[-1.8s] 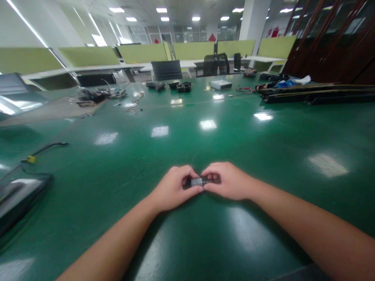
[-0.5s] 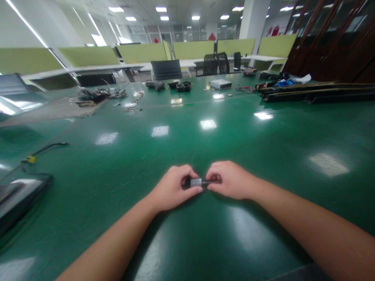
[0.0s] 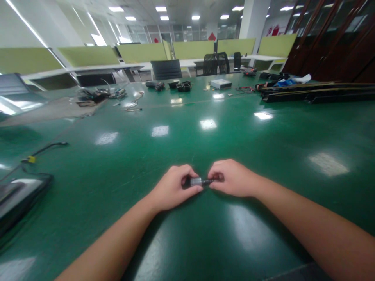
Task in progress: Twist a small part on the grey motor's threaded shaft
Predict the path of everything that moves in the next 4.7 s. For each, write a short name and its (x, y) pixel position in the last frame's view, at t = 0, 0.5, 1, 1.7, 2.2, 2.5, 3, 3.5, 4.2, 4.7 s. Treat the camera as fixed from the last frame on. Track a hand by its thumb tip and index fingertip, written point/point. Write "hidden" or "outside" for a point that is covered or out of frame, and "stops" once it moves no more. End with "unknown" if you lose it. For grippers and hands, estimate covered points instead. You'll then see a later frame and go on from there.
small dark threaded part: (210, 181) (216, 179) (219, 178) (205, 181) (205, 181) (206, 182) (206, 182) (206, 182) (209, 182) (212, 181)
right hand: (212, 185)/(210, 182) (219, 183)/(217, 181) (221, 183)/(219, 179) (209, 186)/(204, 183) (208, 185)/(204, 184) (208, 187)/(205, 185) (208, 187)/(204, 185) (207, 188)/(205, 185) (211, 186)/(209, 185) (215, 186)/(214, 184)

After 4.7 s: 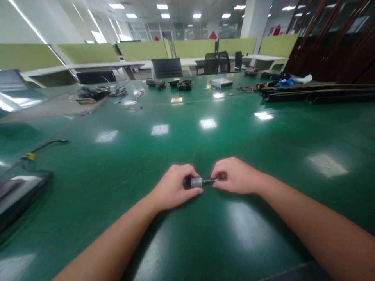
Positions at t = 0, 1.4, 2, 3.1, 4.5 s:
small dark threaded part: (213, 180) (205, 182) (206, 182) (211, 181) (216, 179)
right hand: (216, 185)/(214, 183) (206, 187)/(204, 185) (207, 187)/(205, 185) (214, 186)/(212, 184) (219, 183)/(217, 182)

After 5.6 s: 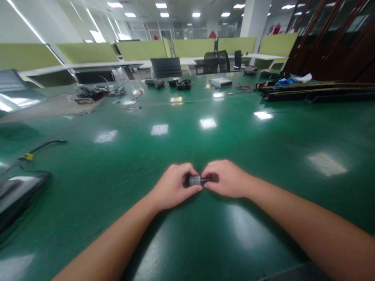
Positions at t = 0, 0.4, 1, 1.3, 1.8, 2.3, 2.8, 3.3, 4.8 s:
small dark threaded part: (203, 180) (206, 180) (208, 181) (210, 180) (216, 180) (217, 179) (206, 180) stops
right hand: (206, 185)/(203, 183) (208, 184)/(205, 182) (211, 185)/(209, 182) (214, 185)/(211, 181) (221, 183)/(218, 181) (220, 183)/(217, 181) (206, 184)/(205, 182) stops

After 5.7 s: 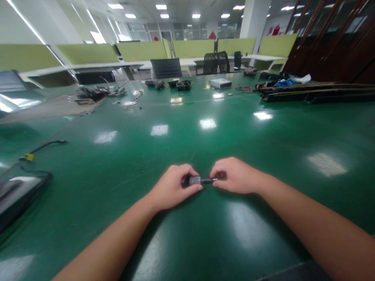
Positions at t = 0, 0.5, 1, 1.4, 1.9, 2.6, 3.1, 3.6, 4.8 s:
small dark threaded part: (213, 180) (221, 177) (212, 179) (204, 179) (204, 180) (201, 178) (202, 177) (205, 178) (220, 173)
right hand: (215, 184)/(212, 182) (224, 181)/(221, 179) (213, 184)/(210, 181) (206, 183)/(203, 180) (206, 185)/(203, 182) (205, 182)/(202, 180) (205, 182)/(202, 179) (208, 183)/(205, 179) (223, 177)/(221, 175)

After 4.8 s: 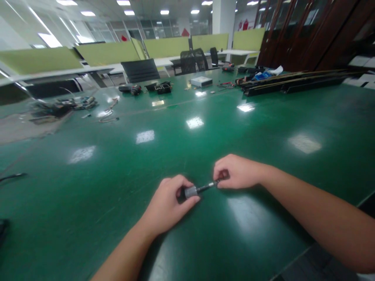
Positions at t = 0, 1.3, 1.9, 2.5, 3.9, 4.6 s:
small dark threaded part: (216, 182) (200, 188) (201, 190) (202, 189) (212, 185) (215, 183)
right hand: (220, 186)/(217, 184) (204, 192)/(200, 190) (204, 194)/(200, 192) (206, 193)/(202, 191) (215, 189)/(212, 187) (217, 189)/(215, 186)

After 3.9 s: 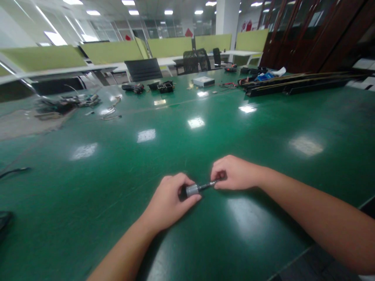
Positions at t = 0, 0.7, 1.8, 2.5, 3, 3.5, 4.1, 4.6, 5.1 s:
small dark threaded part: (213, 183) (216, 181) (201, 187) (202, 187) (205, 187) (212, 183) (212, 183) (202, 186) (201, 186)
right hand: (216, 187)/(214, 185) (219, 187)/(216, 183) (205, 191)/(201, 189) (205, 192)/(202, 189) (208, 192)/(205, 189) (215, 187)/(213, 185) (213, 188)/(211, 185) (206, 190)/(202, 188) (206, 191)/(201, 188)

